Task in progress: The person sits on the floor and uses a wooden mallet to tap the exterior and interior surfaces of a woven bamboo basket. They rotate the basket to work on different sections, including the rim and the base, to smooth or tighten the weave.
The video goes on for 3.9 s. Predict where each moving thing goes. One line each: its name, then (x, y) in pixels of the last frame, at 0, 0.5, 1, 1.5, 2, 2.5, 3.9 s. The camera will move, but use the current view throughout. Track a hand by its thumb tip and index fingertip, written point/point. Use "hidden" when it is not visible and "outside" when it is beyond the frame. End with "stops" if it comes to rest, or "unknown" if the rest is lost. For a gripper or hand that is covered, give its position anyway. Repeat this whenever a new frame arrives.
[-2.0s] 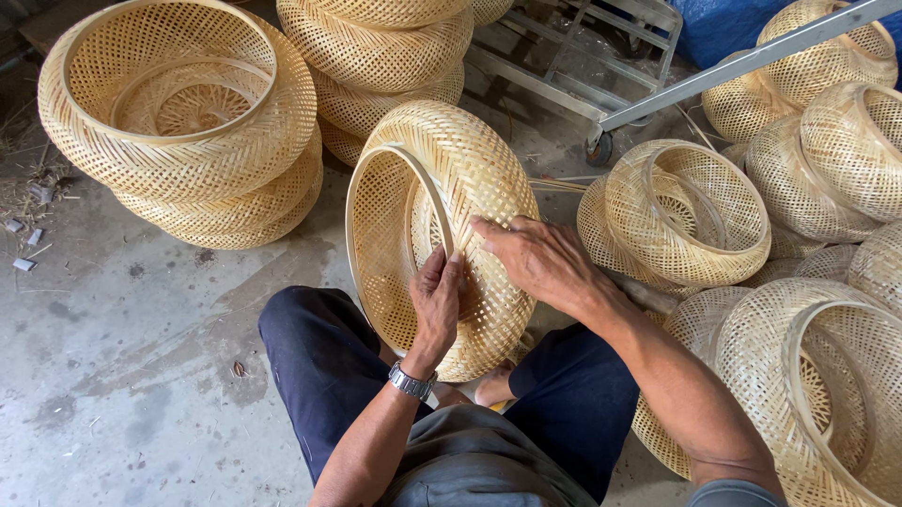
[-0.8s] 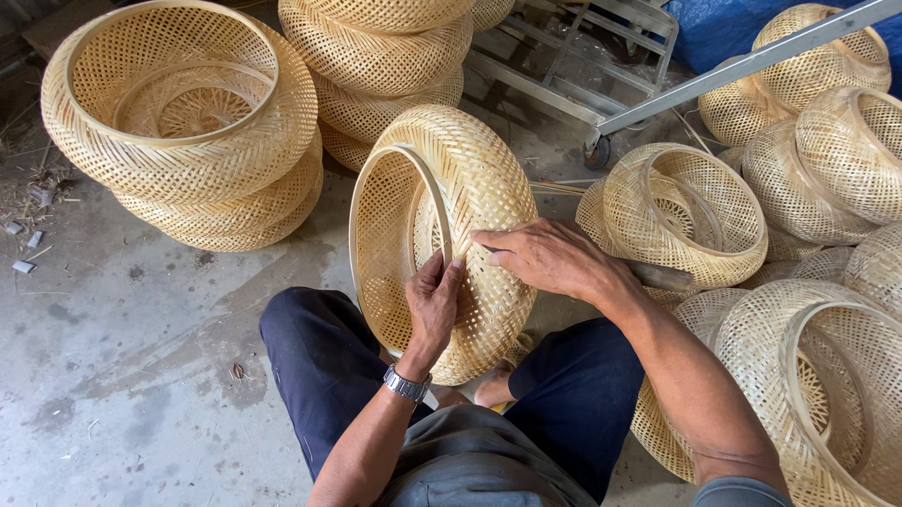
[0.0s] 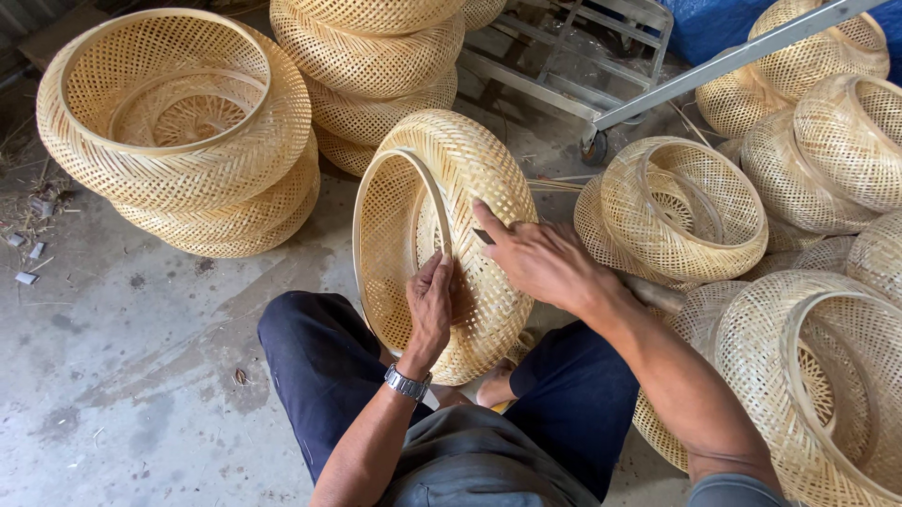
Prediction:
round woven bamboo basket: (448, 246) (446, 239) (444, 241) (438, 243) (441, 235) (424, 231) (446, 260)
knife with wooden handle: (585, 270) (581, 277) (563, 280) (574, 294) (539, 303) (562, 286) (530, 293)
left hand: (445, 261)/(460, 265) (418, 260)/(440, 248) (416, 259)/(446, 249) (420, 246)/(429, 261) (404, 252)/(414, 234) (407, 253)/(420, 229) (382, 227)/(394, 222)
right hand: (500, 251)/(484, 200) (484, 271)/(469, 218) (469, 273)/(464, 264) (537, 227)/(543, 247) (518, 252)/(507, 263) (532, 237)/(529, 233) (509, 251)/(503, 247)

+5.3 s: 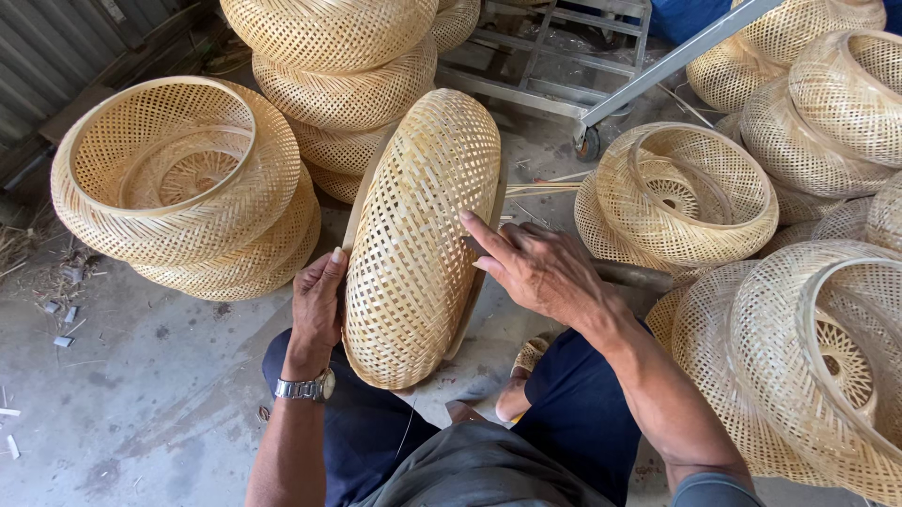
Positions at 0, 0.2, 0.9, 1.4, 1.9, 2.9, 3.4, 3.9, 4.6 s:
round woven bamboo basket: (423, 239) (428, 245) (432, 247) (431, 248) (427, 244) (423, 248) (417, 256) (425, 287) (445, 284)
knife with wooden handle: (571, 263) (571, 263) (578, 275) (570, 282) (571, 285) (543, 337) (506, 327) (505, 313) (515, 306)
left hand: (336, 253)/(357, 252) (341, 255)/(362, 255) (346, 258)/(366, 261) (347, 258)/(367, 261) (341, 255)/(361, 255) (343, 252)/(361, 247) (346, 247)/(363, 243) (358, 252)/(374, 246) (366, 281)/(390, 280)
right hand: (482, 270)/(467, 211) (483, 271)/(462, 215) (487, 278)/(462, 230) (484, 271)/(460, 237) (485, 291)/(465, 242) (526, 269)/(518, 278) (478, 289)/(474, 293) (478, 272)/(475, 275) (493, 256)/(496, 266)

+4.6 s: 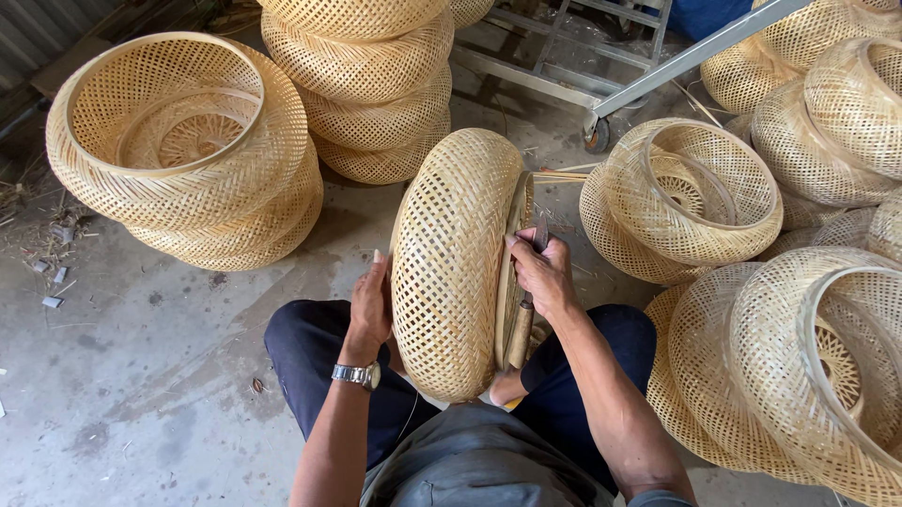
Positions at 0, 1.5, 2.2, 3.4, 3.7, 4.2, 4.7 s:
round woven bamboo basket: (458, 265) (428, 217) (423, 201) (434, 221) (431, 222) (429, 215) (437, 200)
knife with wooden handle: (528, 292) (547, 351) (544, 331) (559, 308) (581, 293) (559, 315) (535, 339)
left hand: (377, 257)/(401, 258) (340, 245)/(362, 238) (330, 226)/(356, 221) (342, 203)/(365, 210) (342, 205)/(367, 213) (325, 208)/(349, 216) (323, 203)/(349, 209)
right hand: (510, 240)/(512, 250) (541, 287)/(514, 292) (525, 305)/(515, 279) (486, 326)/(472, 273) (529, 257)/(532, 219) (486, 355)/(467, 321) (481, 324)/(487, 258)

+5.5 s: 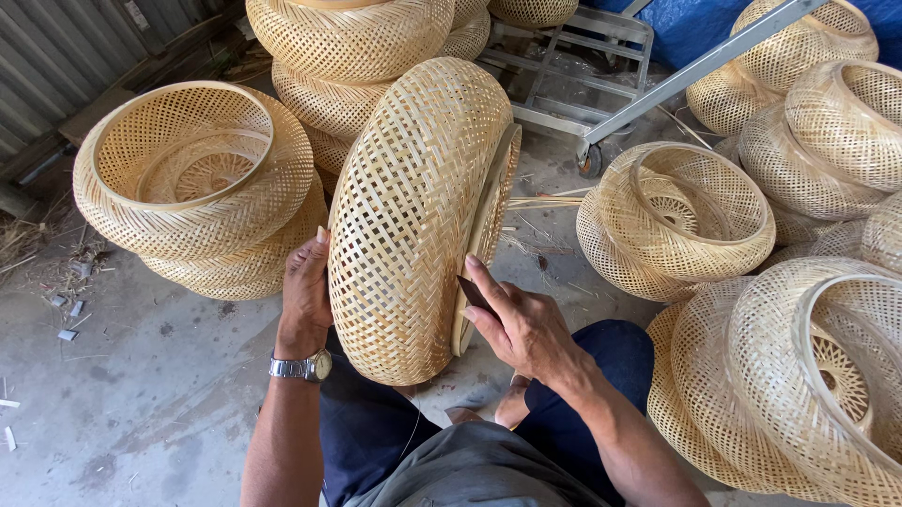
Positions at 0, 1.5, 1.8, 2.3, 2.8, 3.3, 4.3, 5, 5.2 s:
round woven bamboo basket: (421, 221) (421, 224) (420, 225) (414, 218) (422, 223) (421, 227) (434, 232) (436, 243) (436, 246)
knife with wooden handle: (514, 327) (531, 317) (533, 314) (517, 349) (518, 320) (538, 300) (534, 316) (553, 305) (560, 307)
left hand: (320, 234)/(344, 238) (319, 233)/(343, 237) (319, 234)/(343, 238) (317, 231)/(342, 236) (322, 234)/(348, 240) (323, 237)/(348, 240) (333, 237)/(358, 244) (338, 238)/(362, 245) (340, 240)/(364, 247)
right hand: (469, 314)/(474, 259) (467, 311)/(452, 265) (467, 313)/(442, 279) (465, 328)/(457, 281) (459, 311)/(448, 261) (487, 271)/(477, 242) (477, 315)/(459, 261) (478, 320)/(448, 290) (493, 294)/(479, 263)

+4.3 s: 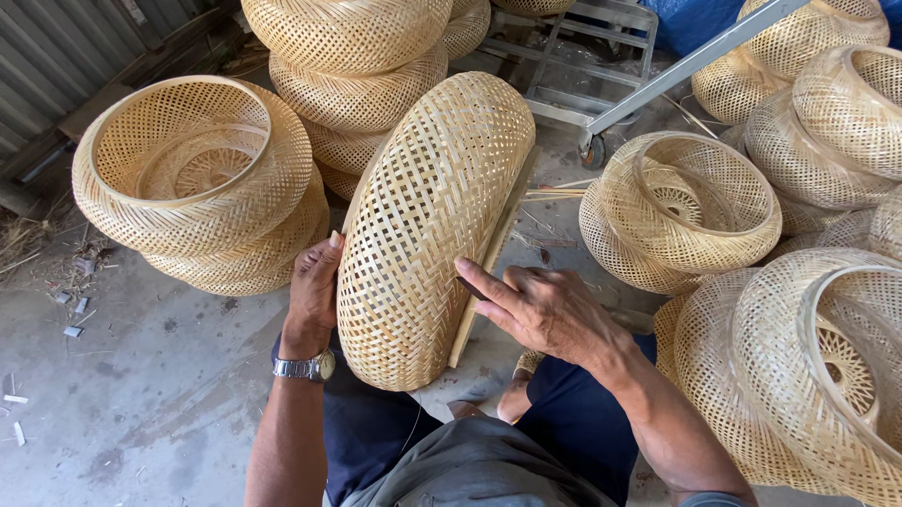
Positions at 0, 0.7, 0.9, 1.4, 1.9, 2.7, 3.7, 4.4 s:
round woven bamboo basket: (434, 231) (436, 242) (437, 245) (442, 244) (447, 251) (447, 248) (436, 244) (435, 230)
knife with wooden handle: (536, 315) (555, 303) (562, 306) (563, 308) (564, 309) (568, 318) (541, 344) (515, 373)
left hand: (333, 238)/(358, 244) (338, 239)/(362, 245) (340, 241)/(364, 248) (348, 240)/(369, 251) (354, 242)/(376, 250) (358, 236)/(379, 247) (344, 236)/(365, 241) (347, 234)/(371, 231)
right hand: (478, 314)/(458, 261) (479, 320)/(448, 290) (494, 293)/(479, 262) (491, 318)/(473, 265) (488, 319)/(462, 282) (487, 325)/(464, 273) (508, 297)/(498, 287) (494, 313)/(493, 263)

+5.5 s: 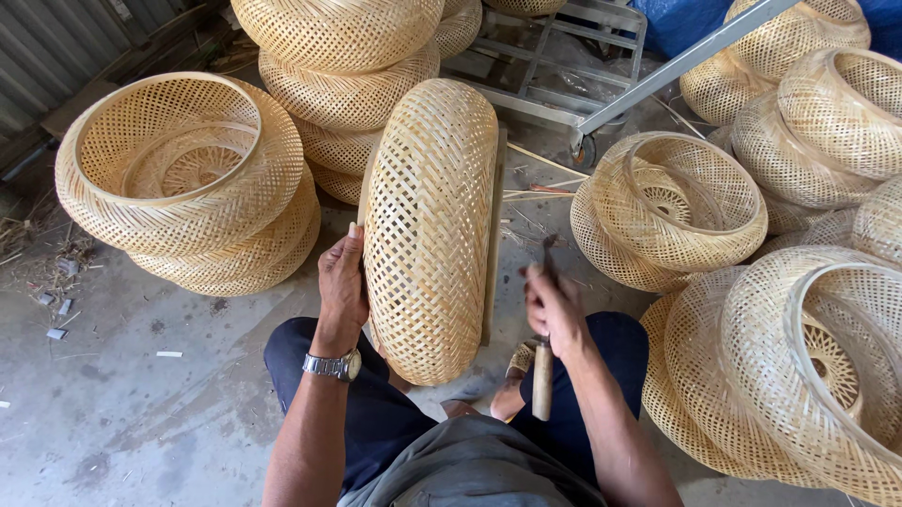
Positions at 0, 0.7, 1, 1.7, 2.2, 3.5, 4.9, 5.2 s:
round woven bamboo basket: (431, 231) (431, 274) (432, 293) (477, 281) (470, 260) (467, 225) (468, 266) (477, 267)
knife with wooden handle: (544, 330) (512, 315) (508, 314) (544, 278) (548, 300) (514, 318) (538, 248) (547, 248)
left hand: (353, 230)/(375, 230) (367, 231)/(380, 235) (369, 240)/(386, 237) (405, 285)/(424, 288) (405, 269)/(418, 267) unknown
right hand: (534, 268)/(526, 279) (486, 273)/(486, 283) (484, 268)/(487, 277) (535, 230)/(541, 235) (551, 238)/(547, 245) (501, 277)/(496, 279) (516, 210)/(519, 218) (529, 208)/(533, 215)

